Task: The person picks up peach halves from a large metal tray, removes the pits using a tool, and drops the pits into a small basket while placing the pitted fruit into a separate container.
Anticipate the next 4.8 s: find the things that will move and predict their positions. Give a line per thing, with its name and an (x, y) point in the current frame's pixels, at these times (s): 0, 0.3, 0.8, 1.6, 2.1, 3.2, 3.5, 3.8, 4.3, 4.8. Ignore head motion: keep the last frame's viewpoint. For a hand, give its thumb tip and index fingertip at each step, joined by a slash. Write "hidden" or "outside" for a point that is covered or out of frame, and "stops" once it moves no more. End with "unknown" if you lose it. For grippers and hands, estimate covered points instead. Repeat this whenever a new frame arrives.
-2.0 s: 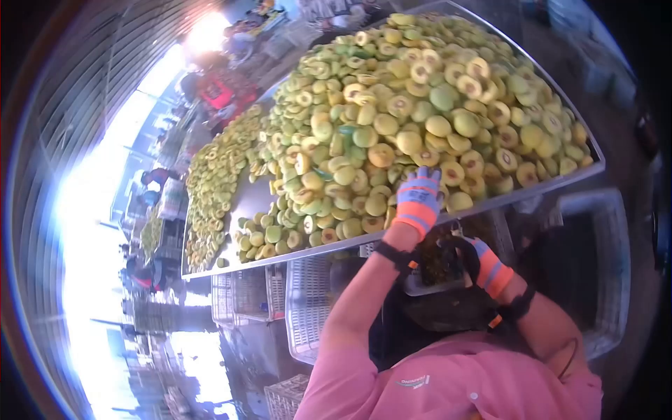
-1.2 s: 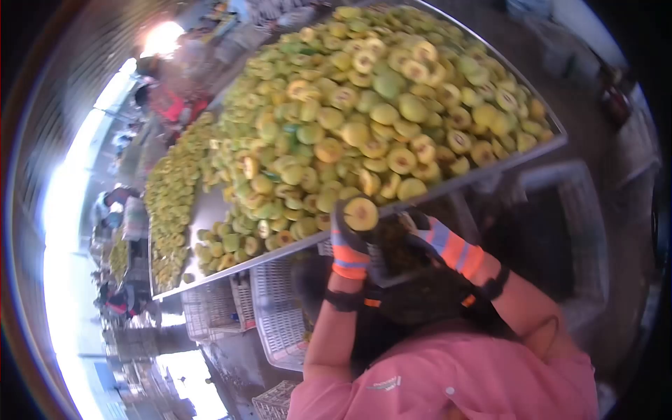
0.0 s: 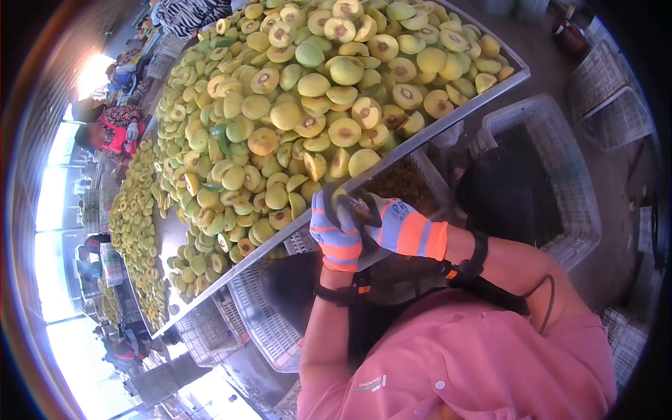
wooden-handled pitting tool: (361, 206) (365, 210) (365, 210) (367, 215) (389, 258) (388, 255) (379, 275) (382, 221) (378, 211) (370, 214)
yellow-green peach half: (341, 202) (346, 204) (349, 204) (354, 203) (368, 251) (369, 246) (366, 268) hidden hidden hidden
left hand: (342, 199)/(337, 187) (341, 200)/(344, 189) (339, 198)/(340, 189) (349, 198)/(352, 191) (364, 249)/(374, 228) (367, 236)/(378, 226) (350, 250)/(365, 247) (236, 272)/(233, 268) (226, 168)/(205, 159) (267, 177)/(273, 174)
right hand: (360, 226)/(364, 208) (368, 231)/(370, 212) (366, 232)/(368, 215) (367, 232)/(358, 223) (395, 276)/(385, 279) (396, 277)/(386, 283) (393, 294)/(384, 302) (372, 207)/(365, 225) (365, 208)/(356, 214) (355, 217)/(361, 228)

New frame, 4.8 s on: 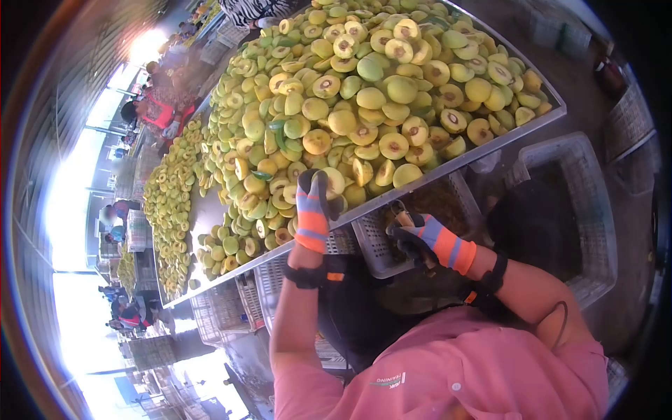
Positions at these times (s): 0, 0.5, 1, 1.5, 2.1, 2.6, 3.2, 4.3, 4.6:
wooden-handled pitting tool: (406, 223) (417, 195) (407, 203) (401, 207) (400, 212) (406, 206) (409, 210) (408, 219) (409, 220)
yellow-green peach half: (330, 183) (391, 199) (373, 200) (381, 200) (386, 201) (385, 196) (395, 199) (393, 209) (397, 207)
left hand: (320, 174)/(325, 172) (392, 201)/(386, 183) (391, 203)/(371, 180) (396, 202)/(380, 181) (376, 195)/(381, 182) (373, 195)/(381, 180) (400, 204)/(396, 184) (395, 201)/(399, 195) (392, 197)/(401, 195)
right hand: (393, 223)/(397, 234) (407, 206)/(401, 202) (403, 215)/(399, 199) (396, 223)/(401, 209) (393, 228)/(397, 214) (400, 224)/(392, 213) (406, 225)/(399, 214) (402, 234)/(403, 231) (405, 235)/(405, 229)

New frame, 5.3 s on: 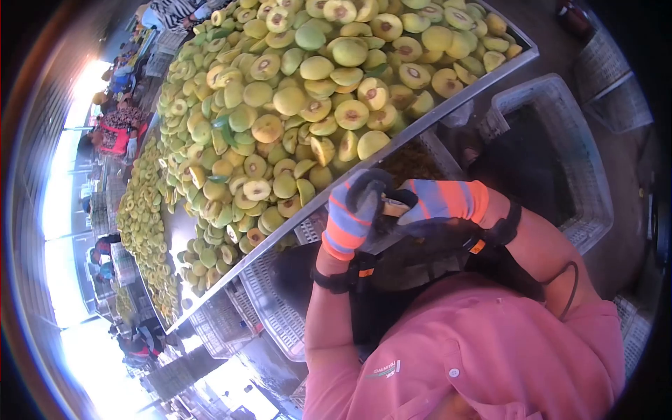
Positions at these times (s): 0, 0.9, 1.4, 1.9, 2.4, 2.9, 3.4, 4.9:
wooden-handled pitting tool: (395, 208) (384, 192) (377, 201) (377, 177) (375, 180) (376, 185) (379, 191) (384, 196)
yellow-green peach half: (256, 190) (256, 190) (240, 185) (350, 187) (344, 182) (357, 183) (358, 184) (362, 187)
left hand: (378, 186)/(385, 180) (245, 255)/(228, 248) (269, 193)/(254, 178) (338, 180)/(335, 172) (345, 173)/(324, 157) (336, 170)/(349, 168) (342, 173)/(353, 172) (371, 192)/(357, 168)
right hand: (400, 230)/(400, 225) (372, 201)/(379, 216) (369, 214)/(367, 213) (365, 182)/(359, 185) (369, 197)/(369, 181) (373, 207)/(382, 196) (377, 212)/(382, 198) (371, 213)/(369, 203)

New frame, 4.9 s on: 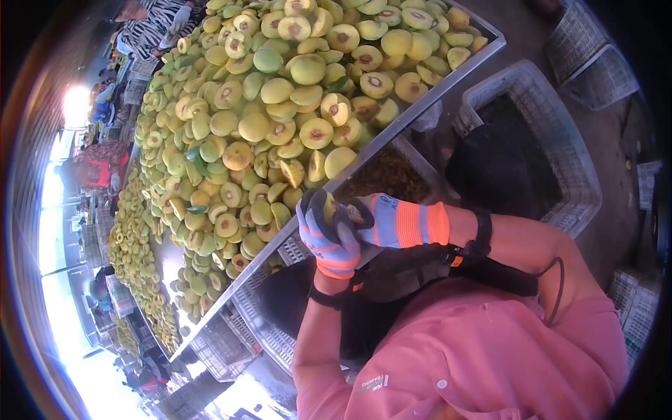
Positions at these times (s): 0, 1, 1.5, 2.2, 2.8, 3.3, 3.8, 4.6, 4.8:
wooden-handled pitting tool: (355, 213) (359, 211) (360, 214) (349, 206) (331, 213) (328, 233) (337, 202) stops
yellow-green peach half: (329, 209) (339, 208) (344, 210) (334, 208) (284, 234) (276, 233) (312, 218) (315, 203) (316, 203)
left hand: (339, 212)/(322, 191) (327, 198)/(333, 192) (335, 199)/(336, 193) (323, 193)/(324, 189) (280, 226)/(279, 212) (272, 235)/(263, 216) (313, 235)/(290, 209) (312, 199)/(302, 182) (307, 199)/(304, 183)
right hand: (342, 232)/(341, 222) (363, 231)/(362, 220) (359, 233)/(361, 222) (348, 224)/(349, 207) (328, 229)/(319, 220) (324, 246)/(309, 233) (325, 233)/(329, 227) (336, 220)/(328, 212) (338, 223)/(329, 213)

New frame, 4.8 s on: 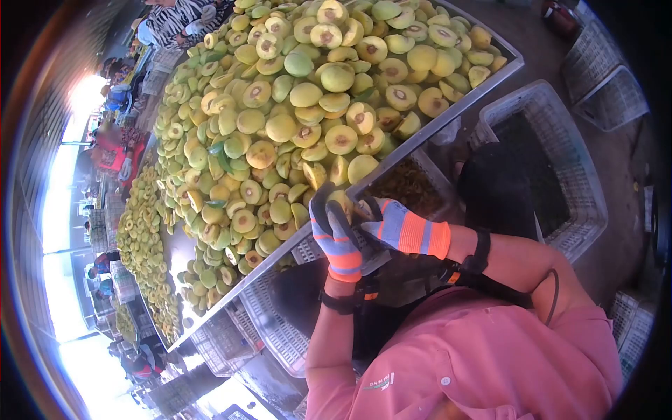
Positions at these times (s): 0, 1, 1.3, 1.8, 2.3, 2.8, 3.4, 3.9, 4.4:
left hand: (331, 202)/(328, 186) (347, 213)/(335, 190) (342, 208)/(338, 193) (354, 214)/(345, 190) (345, 210)/(344, 194) (346, 210)/(349, 200) (321, 199)/(328, 191) (323, 205)/(317, 190) (327, 201)/(330, 191)
right hand: (357, 226)/(349, 217) (356, 233)/(349, 226) (364, 232)/(354, 222) (361, 229)/(355, 225) (367, 237)/(361, 228) (365, 238)/(359, 230) (357, 216)/(352, 209) (361, 218)/(351, 193) (371, 219)/(355, 198)

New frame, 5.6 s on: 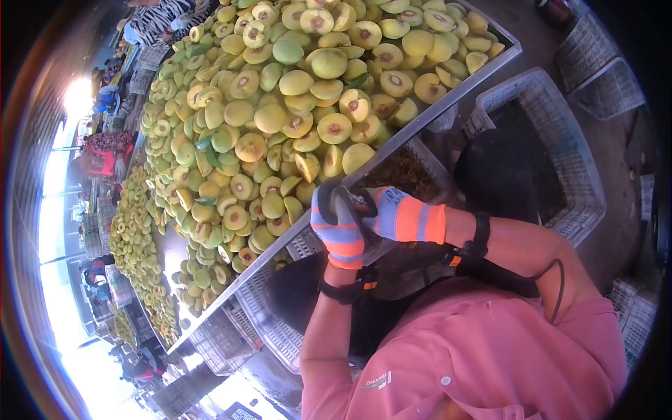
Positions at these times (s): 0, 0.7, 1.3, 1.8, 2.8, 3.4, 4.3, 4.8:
wooden-handled pitting tool: (360, 202) (363, 202) (359, 193) (353, 197) (338, 255) (355, 233) (368, 220) (372, 212)
yellow-green peach half: (342, 199) (347, 197) (339, 190) (332, 213) (334, 264) (338, 245) (349, 226) (352, 225)
left hand: (344, 191)/(343, 183) (339, 189)/(345, 184) (325, 184)/(323, 174) (331, 212)/(313, 191) (321, 246)/(320, 238) (300, 233)/(315, 225) (321, 222)/(319, 201) (350, 221)/(345, 206)
right hand: (360, 219)/(361, 209) (367, 218)/(365, 206) (355, 205)/(354, 194) (345, 203)/(341, 190) (346, 265)/(331, 254) (347, 253)/(334, 238) (363, 236)/(352, 224) (370, 233)/(356, 217)

